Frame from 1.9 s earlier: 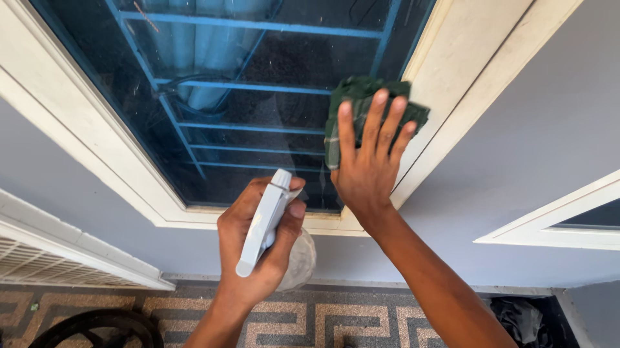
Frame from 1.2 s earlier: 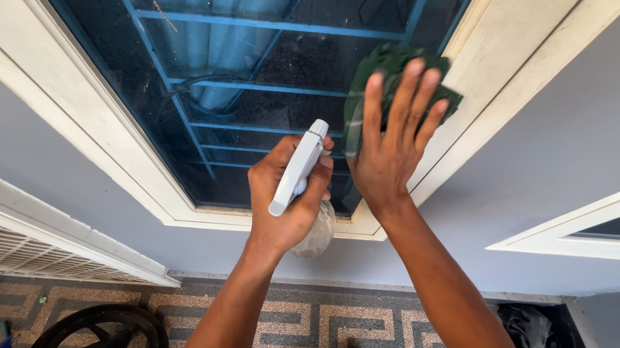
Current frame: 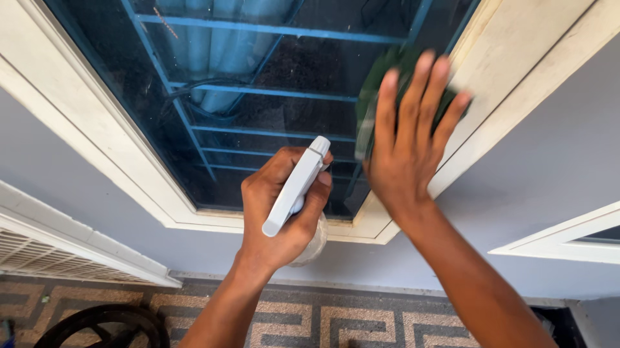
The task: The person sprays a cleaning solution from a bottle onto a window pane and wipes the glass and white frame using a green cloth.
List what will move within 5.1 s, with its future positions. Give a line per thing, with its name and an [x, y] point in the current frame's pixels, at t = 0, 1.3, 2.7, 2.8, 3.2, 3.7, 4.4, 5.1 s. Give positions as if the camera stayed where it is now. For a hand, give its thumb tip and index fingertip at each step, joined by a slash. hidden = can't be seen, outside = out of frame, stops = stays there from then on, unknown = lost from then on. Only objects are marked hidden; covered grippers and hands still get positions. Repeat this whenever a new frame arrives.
clear spray bottle with white trigger head: [298, 203] [292, 220] [272, 265] [270, 263] [261, 259] [266, 254] [295, 220] [303, 221]
dark green plaid cloth: [407, 97] [522, 107] [497, 145] [498, 43] [403, 37] outside [411, 58] [406, 83]
left hand: [323, 178]/[324, 168] [320, 193]/[327, 175] [308, 228]/[303, 219] [304, 229]/[301, 217] [298, 224]/[293, 209] [300, 216]/[300, 200] [317, 190]/[317, 176] [334, 187]/[333, 175]
right hand: [379, 112]/[390, 71] [459, 120]/[507, 95] [454, 167]/[538, 141] [457, 100]/[553, 34] [368, 75]/[374, 13] [344, 4]/outside [358, 88]/[389, 31] [326, 124]/[384, 66]

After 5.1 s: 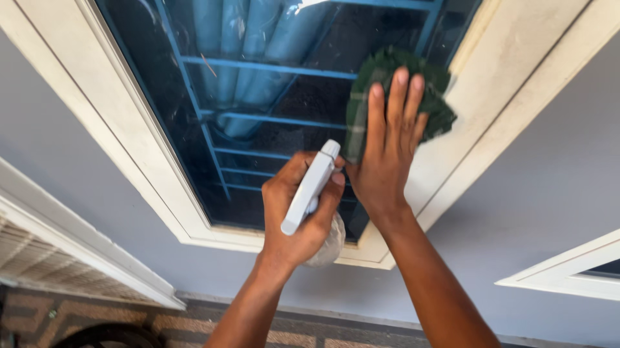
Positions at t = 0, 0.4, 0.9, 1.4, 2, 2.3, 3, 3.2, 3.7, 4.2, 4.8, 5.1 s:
clear spray bottle with white trigger head: [313, 204] [308, 201] [304, 197] [303, 201] [302, 198] [303, 198] [279, 230] [258, 246] [259, 221] [263, 218] [259, 229] [237, 230]
dark green plaid cloth: [397, 100] [394, 143] [394, 150] [396, 126] [397, 132] [436, 70] [487, 150] [497, 128] [420, 52] [416, 47] [355, 74] [394, 50]
left hand: [339, 177]/[338, 167] [335, 176]/[335, 166] [328, 175]/[333, 165] [325, 182]/[330, 168] [324, 177]/[328, 161] [326, 174]/[328, 162] [299, 212]/[308, 192] [276, 227]/[283, 206] [279, 200]/[286, 182] [285, 193]/[289, 182] [281, 201]/[282, 190] [257, 202]/[258, 192]
right hand: [334, 131]/[379, 86] [339, 159]/[393, 128] [377, 161]/[381, 127] [359, 142]/[372, 108] [350, 142]/[377, 108] [392, 86]/[429, 47] [473, 163]/[520, 150] [483, 145]/[537, 118] [362, 74]/[415, 17] [362, 62]/[411, 15] [342, 88]/[354, 43] [366, 73]/[389, 21]

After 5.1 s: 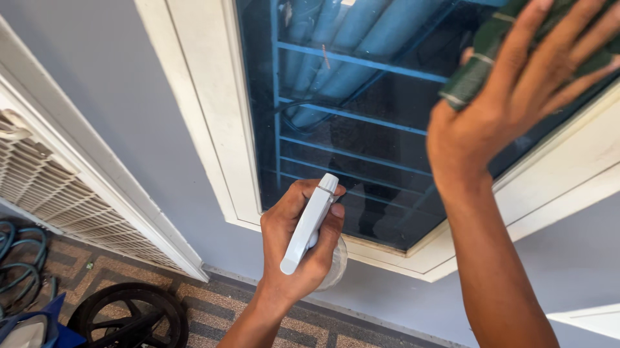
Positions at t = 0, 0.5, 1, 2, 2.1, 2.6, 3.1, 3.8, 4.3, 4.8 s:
clear spray bottle with white trigger head: [314, 235] [318, 239] [364, 229] [422, 191] [408, 190] [366, 215] [385, 191] [403, 182] [425, 181] [442, 179]
dark green plaid cloth: [523, 43] [543, 55] [587, 42] [557, 97] [550, 95] [536, 98] [569, 30] [542, 62] outside outside
left hand: [337, 207]/[340, 196] [344, 209]/[345, 196] [397, 204]/[398, 186] [464, 156]/[458, 131] [450, 156]/[449, 132] [409, 180]/[409, 164] [421, 162]/[422, 144] [443, 150]/[441, 133] [465, 151]/[464, 134] [486, 155]/[490, 132]
right hand: [475, 69]/[527, 7] [508, 75]/[575, 13] [578, 43]/outside [456, 136]/[554, 82] [485, 116]/[554, 73] [460, 117]/[537, 77] [495, 68]/outside [475, 77]/[539, 13] [531, 31]/outside outside

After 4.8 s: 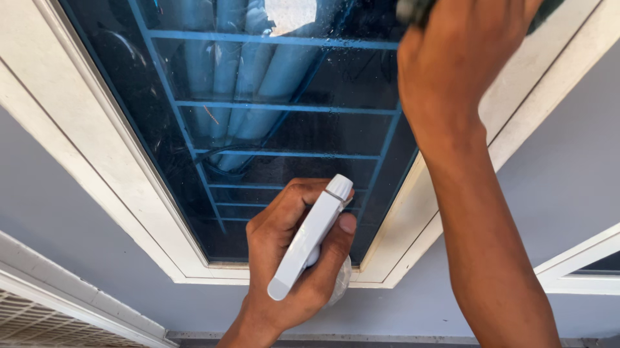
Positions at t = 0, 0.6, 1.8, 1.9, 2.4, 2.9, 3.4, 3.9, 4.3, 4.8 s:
clear spray bottle with white trigger head: [313, 246] [322, 219] [309, 200] [307, 203] [274, 213] [276, 220] [275, 227] [260, 239] [245, 247] [248, 246]
dark green plaid cloth: [465, 8] [442, 40] [385, 120] [378, 137] [399, 96] [426, 47] [436, 17] [447, 13] [443, 35] [411, 65]
left hand: [347, 219]/[344, 200] [355, 183]/[348, 172] [332, 172]/[329, 159] [331, 170]/[328, 158] [303, 174]/[300, 164] [302, 181]/[299, 174] [301, 190]/[297, 181] [288, 200]/[285, 188] [275, 206]/[274, 194] [277, 210]/[276, 197]
right hand: [435, 33]/outside [396, 51]/outside [338, 141]/[365, 99] [334, 150]/[358, 109] [354, 106]/[367, 60] [377, 57]/[386, 6] [402, 42]/outside [418, 31]/outside [404, 47]/outside [406, 85]/[409, 45]

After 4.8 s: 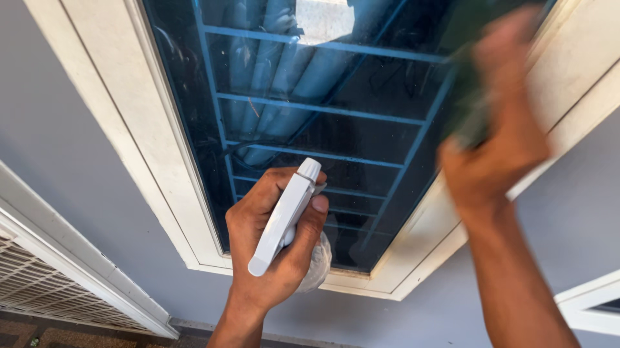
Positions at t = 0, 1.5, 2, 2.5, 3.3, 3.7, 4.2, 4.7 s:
clear spray bottle with white trigger head: [291, 230] [322, 212] [330, 215] [323, 223] [318, 230] [319, 233] stops
dark green plaid cloth: [477, 68] [443, 82] [459, 78] [451, 57] [433, 75] [449, 44] [475, 30] [472, 34]
left hand: [321, 198]/[322, 186] [357, 183]/[355, 175] [365, 190]/[360, 181] [358, 192]/[352, 183] [350, 204]/[345, 195] [352, 206]/[347, 197] [348, 209]/[343, 200] [352, 206]/[345, 193]
right hand: [466, 88]/[480, 46] [423, 105]/[428, 45] [421, 87]/[435, 42] [404, 76]/[413, 28] [397, 92]/[403, 43] [413, 54]/[422, 9] [430, 45]/outside [438, 44]/[446, 11]

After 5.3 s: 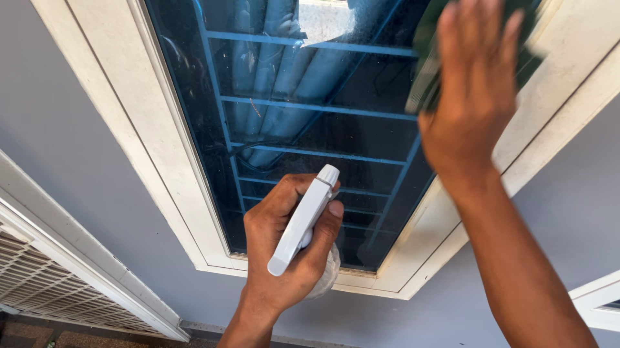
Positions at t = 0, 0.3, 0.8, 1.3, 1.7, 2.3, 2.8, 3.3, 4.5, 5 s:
clear spray bottle with white trigger head: [307, 233] [310, 232] [308, 234] [305, 235] [309, 232] [315, 231] [313, 231] [317, 230] stops
dark green plaid cloth: [472, 48] [423, 36] [464, 18] [445, 52] [416, 67] [401, 79] [427, 36] [473, 15] hidden [393, 189]
left hand: [338, 202]/[333, 192] [341, 201]/[336, 191] [339, 202]/[334, 193] [337, 201]/[332, 191] [337, 199]/[333, 189] [340, 199]/[334, 191] [338, 200]/[334, 192] [343, 199]/[336, 193] [352, 196]/[346, 188] [348, 193]/[342, 184]
right hand: [435, 69]/[439, 25] [393, 53]/[393, 0] [432, 38]/outside [401, 63]/[426, 7] [363, 91]/[362, 46] [349, 96]/[357, 52] [398, 60]/outside [444, 33]/outside unknown

